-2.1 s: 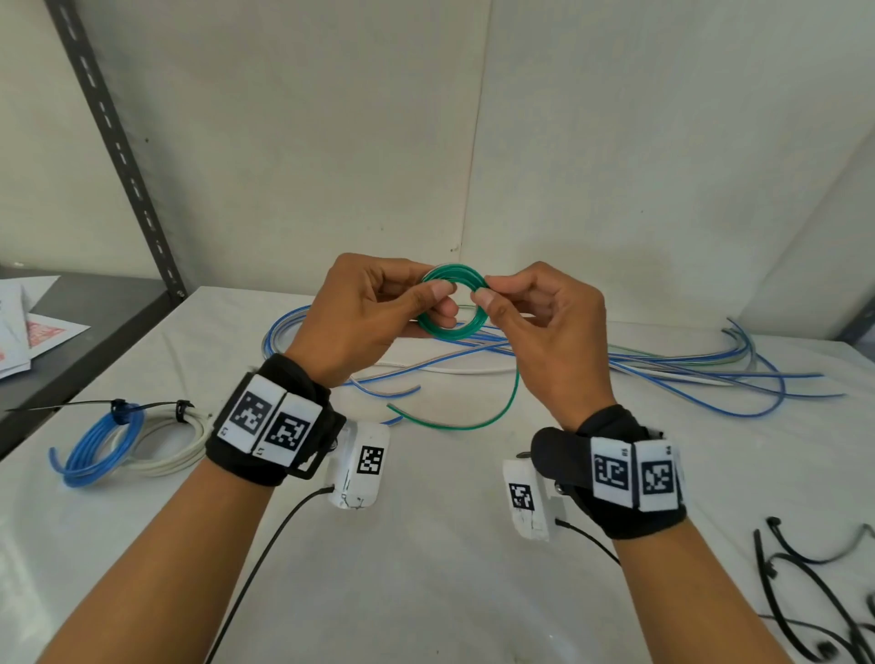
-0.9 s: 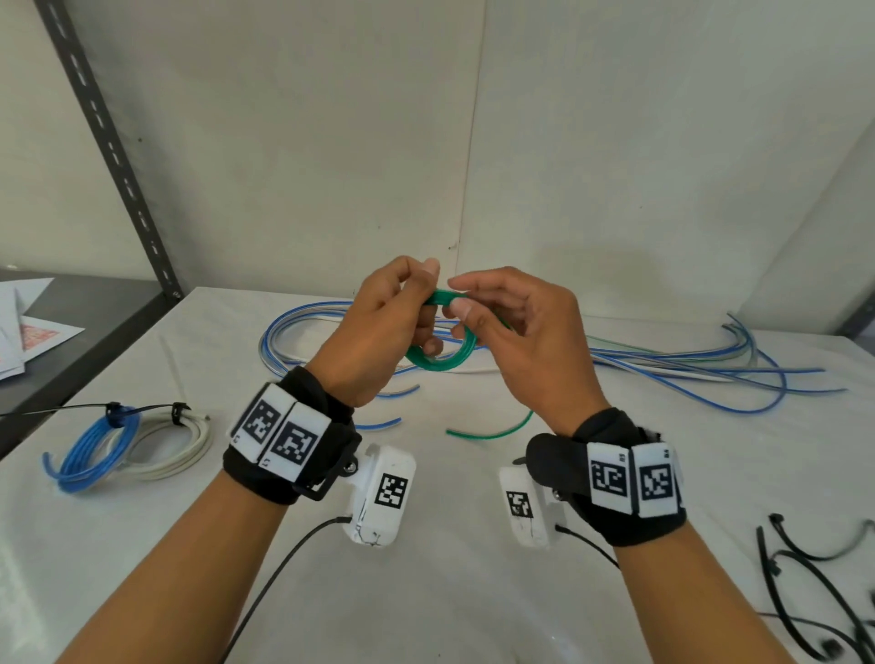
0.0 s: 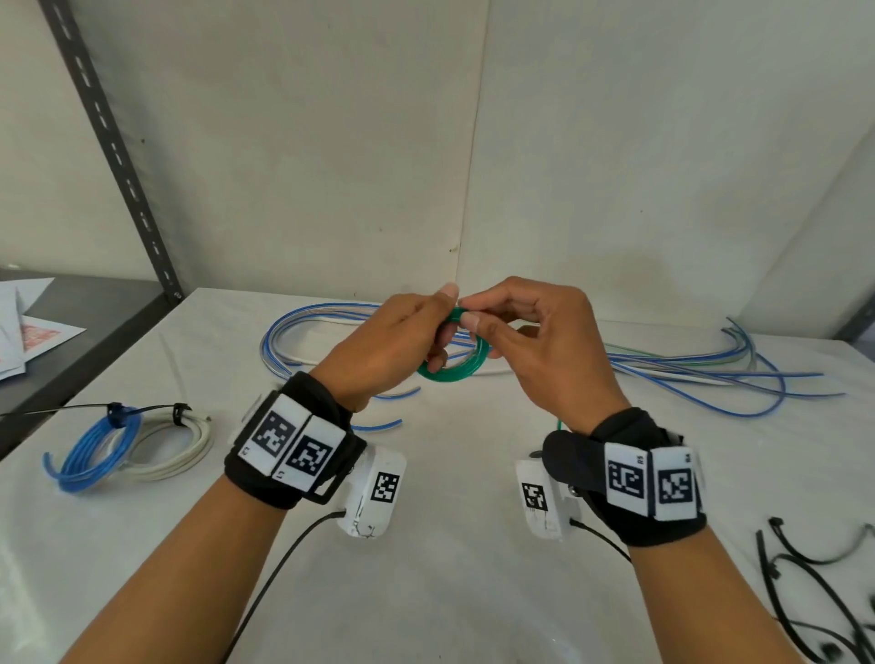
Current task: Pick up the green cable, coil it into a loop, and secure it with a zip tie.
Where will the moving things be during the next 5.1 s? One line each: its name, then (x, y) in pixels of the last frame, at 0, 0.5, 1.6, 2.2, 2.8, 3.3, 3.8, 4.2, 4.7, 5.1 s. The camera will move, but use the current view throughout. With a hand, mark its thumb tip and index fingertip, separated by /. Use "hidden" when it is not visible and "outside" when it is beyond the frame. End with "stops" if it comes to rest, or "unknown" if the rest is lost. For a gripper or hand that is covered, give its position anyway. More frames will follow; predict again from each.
green cable: (454, 348) (420, 287) (439, 328) (456, 326) (443, 317) (453, 304) (450, 331) (442, 320) (461, 278) (458, 341)
left hand: (451, 281)/(440, 333) (378, 235)/(381, 278) (429, 259)/(414, 311) (449, 302)/(458, 309) (432, 296)/(436, 300) (429, 282)/(442, 286) (440, 324)/(445, 291) (431, 315)/(431, 309) (440, 277)/(446, 276) (460, 333)/(462, 318)
right hand: (469, 315)/(464, 311) (453, 299)/(455, 275) (461, 308)/(465, 291) (477, 305)/(487, 300) (485, 292)/(482, 284) (489, 288)/(496, 285) (478, 315)/(481, 299) (485, 301)/(470, 281) (504, 281)/(509, 277) (486, 320)/(485, 311)

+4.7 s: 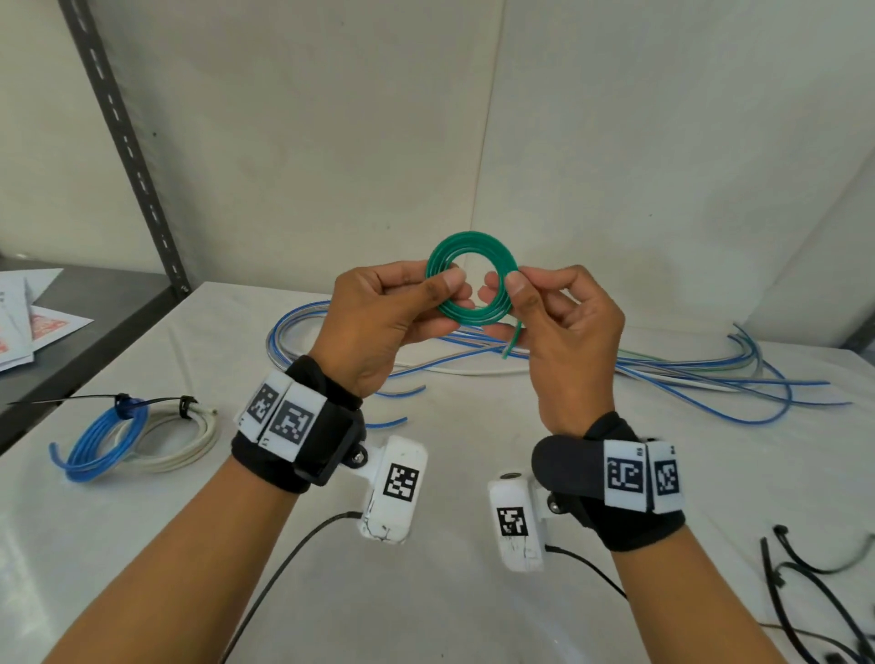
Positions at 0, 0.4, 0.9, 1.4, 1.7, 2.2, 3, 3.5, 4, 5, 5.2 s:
green cable: (472, 278) (466, 340) (464, 342) (456, 288) (462, 290) (446, 353) (440, 346) (466, 380) (576, 482) (541, 496) (527, 477)
black zip tie: hidden hidden hidden hidden hidden hidden hidden hidden hidden (768, 557) (732, 483)
left hand: (451, 276)/(456, 275) (469, 333)/(471, 318) (452, 322)/(452, 326) (430, 268)/(438, 271) (430, 265)/(442, 273) (455, 294)/(434, 337) (444, 287)/(428, 324) (462, 325)/(446, 348) (565, 422)/(553, 456) (519, 435)/(509, 490) (502, 421)/(495, 462)
right hand: (515, 281)/(519, 277) (495, 321)/(495, 311) (494, 312)/(493, 306) (495, 293)/(502, 289) (487, 306)/(506, 295) (468, 344)/(478, 330) (461, 352)/(466, 315) (482, 379)/(490, 351) (679, 477)/(670, 465) (741, 526)/(796, 501) (702, 434)/(731, 438)

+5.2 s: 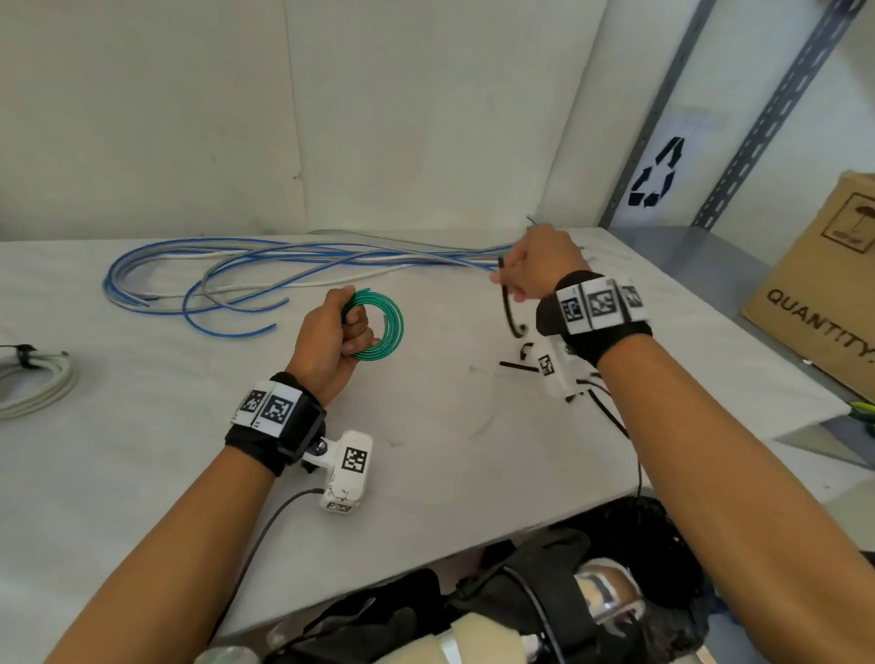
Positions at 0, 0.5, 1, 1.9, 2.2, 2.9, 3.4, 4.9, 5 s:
green cable: (373, 324) (275, 276) (256, 272) (262, 293) (257, 269) (268, 270) (298, 313) (264, 319) (259, 321)
black zip tie: (507, 301) (303, 252) (249, 227) (275, 276) (290, 263) (306, 260) (315, 270) (265, 274) (263, 276)
left hand: (348, 291)/(346, 315) (241, 241)/(251, 273) (224, 234)/(235, 243) (252, 251)/(267, 263) (268, 241)/(272, 252) (285, 249)/(288, 253) (302, 277)/(305, 291) (260, 264)/(221, 280) (253, 260)/(214, 279)
right hand: (486, 274)/(503, 273) (299, 227)/(302, 225) (269, 244)/(270, 245) (287, 272)/(278, 265) (302, 254)/(289, 260) (314, 242)/(300, 245) (327, 238)/(323, 238) (282, 277)/(276, 268) (279, 278)/(274, 272)

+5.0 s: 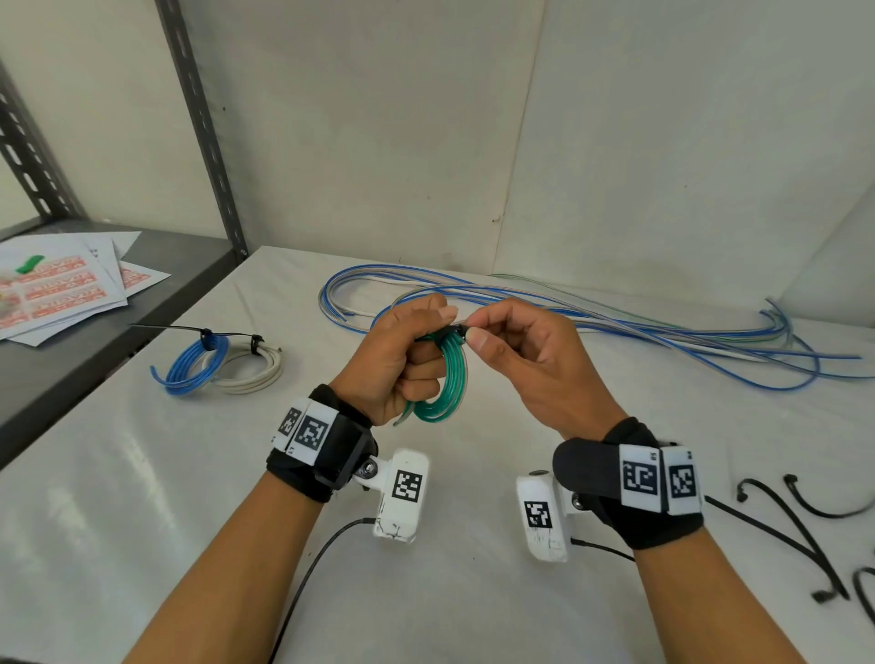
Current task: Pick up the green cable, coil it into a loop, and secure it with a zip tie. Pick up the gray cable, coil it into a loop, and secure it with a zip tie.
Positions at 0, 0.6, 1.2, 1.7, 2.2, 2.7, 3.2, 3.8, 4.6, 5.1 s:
green cable: (439, 376) (443, 378) (448, 382) (432, 326) (452, 327) (484, 309) (391, 308) (245, 357) (216, 402) (221, 401)
black zip tie: (455, 331) (465, 331) (469, 334) (417, 289) (448, 289) (491, 273) (393, 272) (214, 338) (232, 367) (238, 367)
left hand: (450, 313)/(410, 325) (454, 305)/(444, 333) (458, 314)/(449, 337) (398, 273)/(395, 308) (429, 272)/(429, 305) (453, 316)/(462, 309) (360, 317)/(370, 312) (246, 352)/(266, 346) (187, 386)/(186, 364) (235, 267)/(242, 262)
right hand: (470, 337)/(467, 331) (473, 336)/(470, 325) (476, 339)/(473, 325) (435, 381)/(443, 344) (469, 329)/(463, 331) (509, 315)/(500, 315) (411, 314)/(414, 318) (274, 325)/(283, 319) (241, 404)/(256, 386) (342, 351)/(350, 343)

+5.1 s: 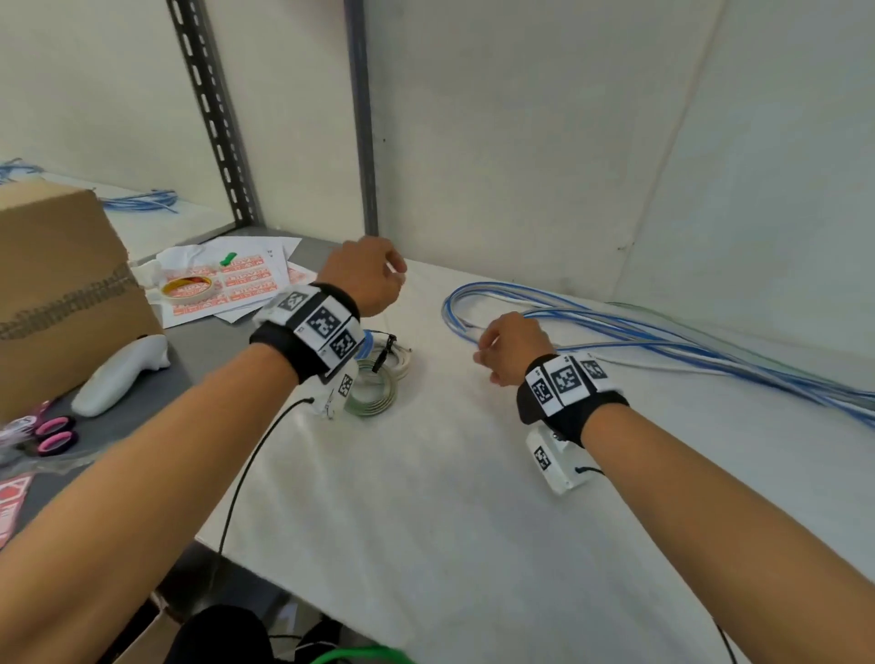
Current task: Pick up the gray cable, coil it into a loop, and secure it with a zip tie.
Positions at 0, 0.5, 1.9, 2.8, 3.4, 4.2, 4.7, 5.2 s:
gray-blue cable: hidden hidden (661, 209) (670, 269) (631, 325) (639, 260) (633, 298) (635, 278)
left hand: (396, 276)/(400, 272) (537, 350)/(504, 345) (610, 202)/(609, 240) (653, 277)/(649, 258) (631, 313)/(630, 314) (623, 250)/(625, 251) (631, 289)/(629, 282) (626, 264)/(621, 263)
right hand: (467, 359)/(474, 353) (560, 366)/(556, 368) (675, 269)/(666, 266) (689, 275)/(684, 265) (638, 303)/(634, 286) (679, 269)/(679, 271) (654, 291)/(654, 284) (673, 272)/(682, 268)

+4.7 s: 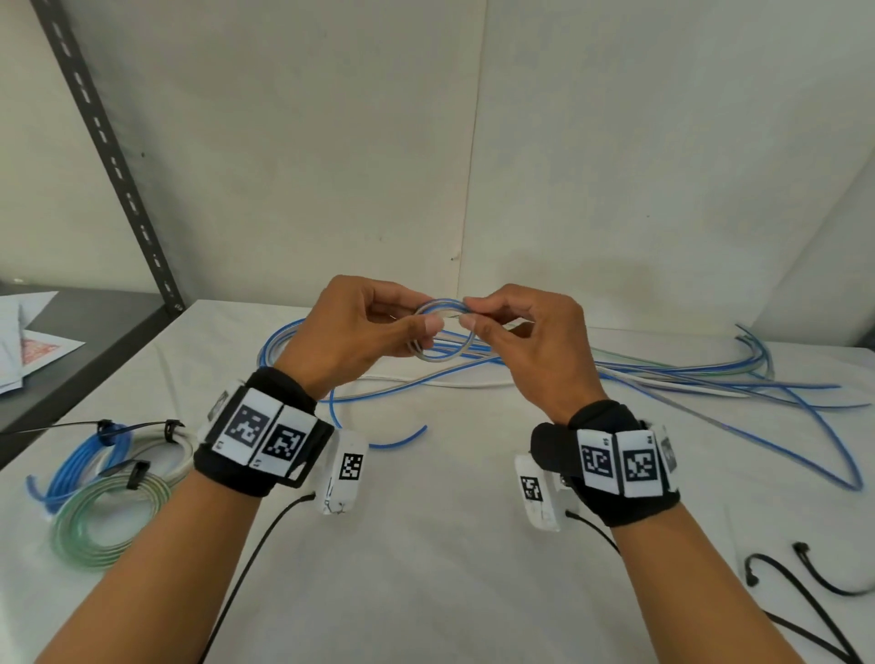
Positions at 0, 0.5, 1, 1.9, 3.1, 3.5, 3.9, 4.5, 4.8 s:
gray-blue cable: (444, 330) (439, 307) (443, 319) (428, 273) (440, 350) (422, 296) (433, 292) (432, 347) (437, 327)
left hand: (437, 321)/(437, 311) (426, 292)/(423, 290) (426, 302)/(425, 280) (400, 256)/(401, 254) (435, 297)/(421, 340) (391, 247)/(383, 283) (403, 245)/(420, 288) (430, 337)/(425, 328) (426, 322)/(422, 314)
right hand: (466, 318)/(464, 310) (479, 294)/(485, 290) (472, 311)/(480, 306) (467, 295)/(478, 289) (457, 329)/(453, 320) (476, 297)/(475, 295) (469, 300)/(480, 293) (455, 331)/(460, 327) (464, 302)/(469, 291)

